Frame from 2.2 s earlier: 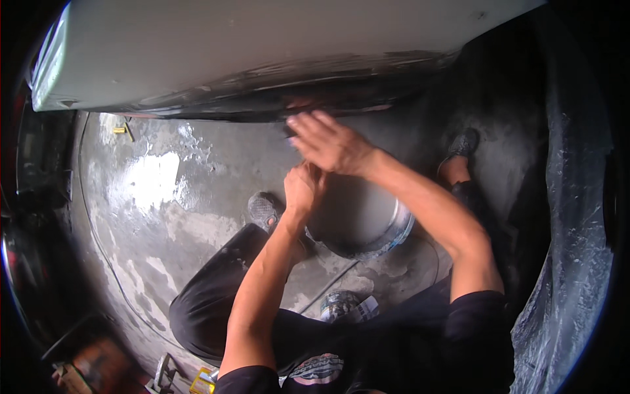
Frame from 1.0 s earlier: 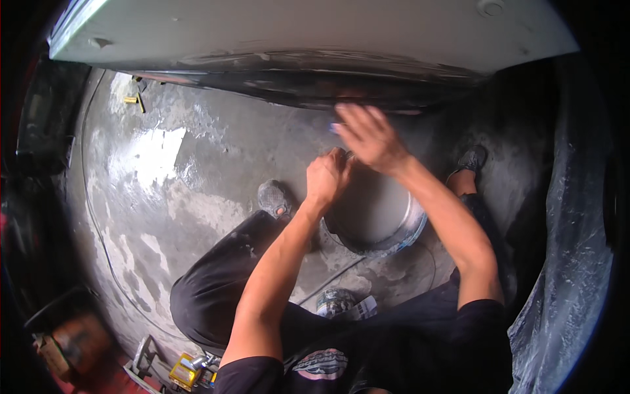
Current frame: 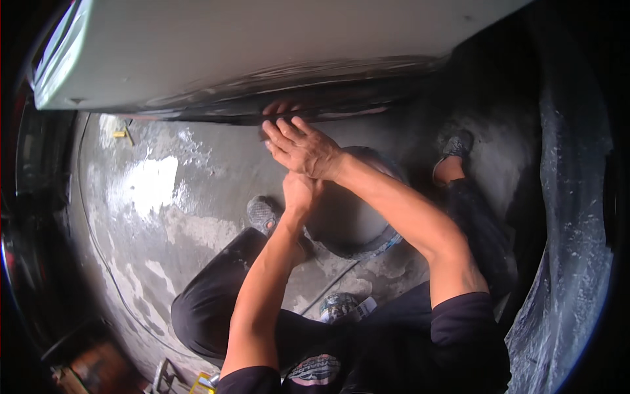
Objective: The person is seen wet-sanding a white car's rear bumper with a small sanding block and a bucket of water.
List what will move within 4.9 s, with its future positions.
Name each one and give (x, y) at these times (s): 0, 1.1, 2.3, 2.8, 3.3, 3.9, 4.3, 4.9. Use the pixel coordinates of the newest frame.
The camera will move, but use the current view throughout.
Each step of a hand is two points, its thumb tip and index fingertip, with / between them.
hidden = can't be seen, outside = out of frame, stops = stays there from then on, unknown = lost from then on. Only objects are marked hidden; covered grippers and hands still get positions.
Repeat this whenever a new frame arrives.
blue sanding block: (270, 143) (301, 136) (388, 121) (346, 135) (316, 140) (352, 136) (349, 133) (365, 131)
dark sandpaper sheet: (266, 132) (299, 124) (390, 111) (344, 124) (315, 129) (351, 124) (346, 123) (365, 120)
right hand: (295, 146)/(286, 137) (323, 143)/(318, 131) (390, 133)/(386, 124) (358, 142)/(353, 133) (338, 153)/(328, 142) (370, 147)/(362, 132) (363, 140)/(362, 133) (372, 139)/(369, 130)

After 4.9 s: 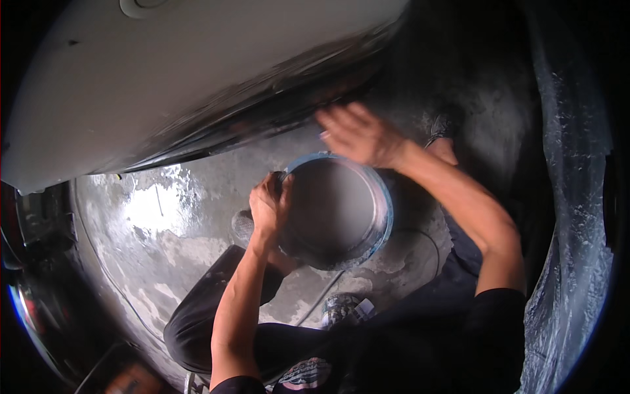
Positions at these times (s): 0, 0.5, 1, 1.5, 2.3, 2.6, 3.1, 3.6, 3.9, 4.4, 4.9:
blue sanding block: (324, 135) (334, 130) (344, 126) (325, 133) (295, 147) (306, 141) (342, 127) (326, 135) (326, 136) (255, 160) (277, 154)
dark sandpaper sheet: (322, 122) (279, 141) (341, 113) (299, 130) (290, 136) (302, 129) (337, 115) (321, 123) (323, 124) (250, 149) (273, 142)
right hand: (333, 141)/(328, 133) (304, 153)/(301, 143) (345, 133)/(343, 128) (328, 140)/(326, 134) (315, 149)/(310, 141) (326, 143)/(320, 135) (348, 132)/(344, 125) (337, 140)/(332, 132) (332, 142)/(328, 132) (278, 162)/(267, 152) (292, 154)/(282, 145)

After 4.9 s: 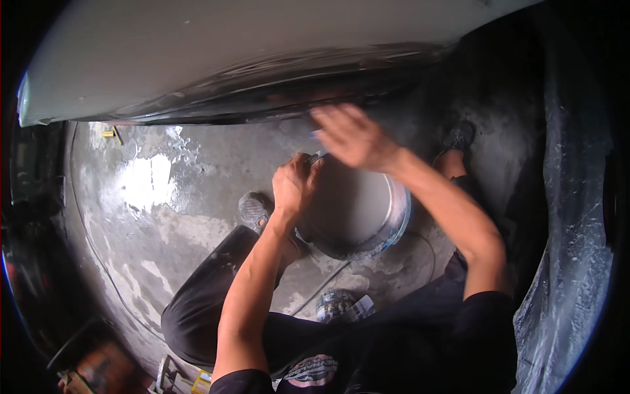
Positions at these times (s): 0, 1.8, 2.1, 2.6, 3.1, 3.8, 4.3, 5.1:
blue sanding block: (317, 134) (297, 131) (313, 129) (292, 136) (350, 124) (298, 137) (313, 131) (372, 201)
dark sandpaper sheet: (315, 122) (295, 118) (313, 117) (289, 125) (353, 112) (297, 124) (315, 119) (370, 201)
left hand: (320, 159)/(308, 162) (323, 158)/(311, 160) (324, 156)/(310, 158) (321, 159)/(308, 161) (326, 156)/(313, 159) (321, 161)/(308, 162) (322, 161)/(314, 158) (320, 119)/(264, 109)
right hand: (332, 138)/(325, 126) (321, 137)/(313, 126) (326, 136)/(321, 124) (313, 141)/(305, 129) (354, 134)/(346, 123) (316, 140)/(309, 128) (317, 137)/(311, 126) (376, 214)/(374, 200)

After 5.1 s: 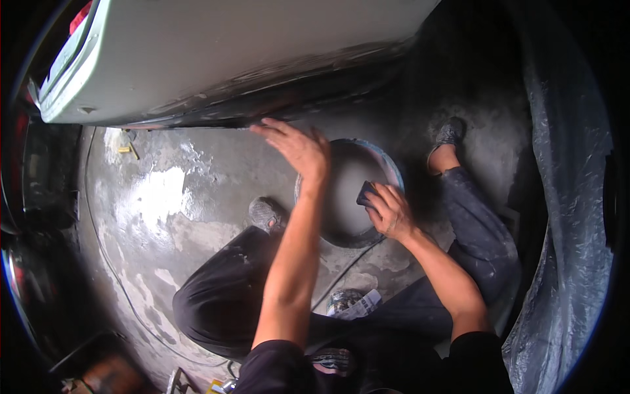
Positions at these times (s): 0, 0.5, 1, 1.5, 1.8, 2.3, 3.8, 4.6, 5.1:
blue sanding block: (367, 194) (365, 194) (364, 194) (366, 197) (364, 195) (364, 195) (318, 132) (292, 135) (299, 139)
dark sandpaper sheet: (365, 194) (361, 201) (361, 200) (365, 196) (359, 203) (360, 202) (318, 121) (291, 124) (298, 129)
left hand: (313, 124)/(266, 118) (391, 131)/(398, 101) (279, 167)/(277, 139) (343, 163)/(347, 173) (372, 132)/(379, 103) (271, 159)/(276, 129) (324, 163)/(312, 150) (327, 172)/(314, 151) (324, 171)/(310, 151)
right hand: (372, 206)/(369, 192) (371, 208)/(370, 191) (367, 206)/(366, 190) (367, 208)/(368, 193) (367, 206)/(366, 192) (368, 207)/(367, 192) (328, 137)/(323, 126) (313, 140)/(305, 131) (317, 138)/(309, 130)

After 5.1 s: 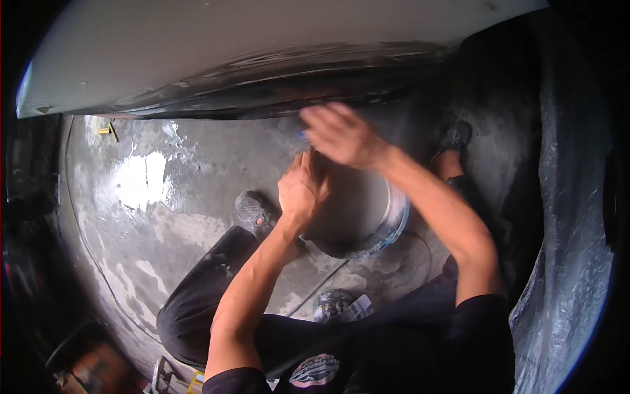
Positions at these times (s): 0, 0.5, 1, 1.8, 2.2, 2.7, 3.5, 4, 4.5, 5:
blue sanding block: (305, 134) (352, 122) (295, 131) (277, 132) (288, 133) (390, 116) (349, 125) (362, 166) (372, 195) (372, 193)
dark sandpaper sheet: (305, 122) (354, 111) (294, 118) (274, 118) (283, 123) (395, 105) (351, 113) (359, 175) (368, 203) (368, 200)
left hand: (328, 170)/(313, 146) (329, 168)/(316, 145) (334, 172)/(319, 149) (332, 173)/(319, 153) (326, 169)/(314, 157) (323, 169)/(307, 150) (319, 169)/(305, 150) (335, 193)/(333, 177) (408, 119)/(409, 106) (270, 143)/(264, 108)
right hand: (326, 135)/(318, 125) (355, 134)/(348, 122) (310, 138)/(301, 125) (300, 138)/(290, 127) (304, 138)/(297, 129) (393, 126)/(391, 118) (371, 130)/(368, 121) (373, 183)/(364, 169) (374, 209)/(373, 195) (377, 206)/(376, 191)

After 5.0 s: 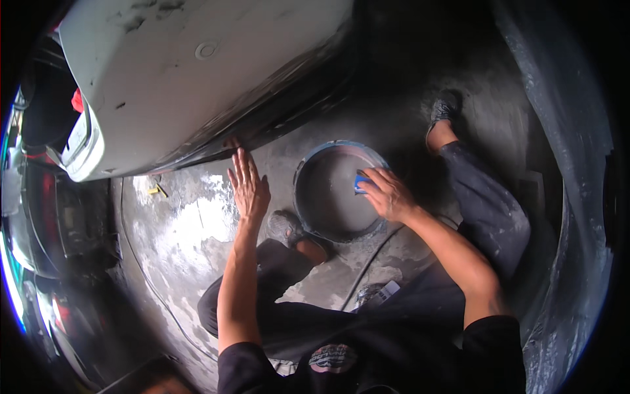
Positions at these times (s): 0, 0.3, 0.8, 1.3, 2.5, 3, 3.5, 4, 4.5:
blue sanding block: (362, 183) (360, 182) (342, 196) (358, 174) (358, 174) (358, 174) (358, 174) (358, 174) hidden
dark sandpaper sheet: (359, 190) (358, 182) (337, 200) (300, 206) (265, 178) (263, 148) (263, 151) (277, 140) (277, 140)
left hand: (269, 169)/(255, 145) (326, 176)/(317, 158) (333, 190)/(325, 181) (298, 197)/(294, 185) (250, 168)/(256, 171) (188, 156)/(198, 154) (172, 172)/(180, 167) (163, 171)/(171, 162) (169, 174)/(174, 166)
right hand: (370, 193)/(362, 180) (364, 189)/(359, 179) (347, 191)/(351, 183) (303, 203)/(297, 193) (276, 150)/(271, 147) (266, 126)/(271, 125) (267, 129)/(267, 131) (268, 119)/(274, 119) (282, 112)/(282, 110)

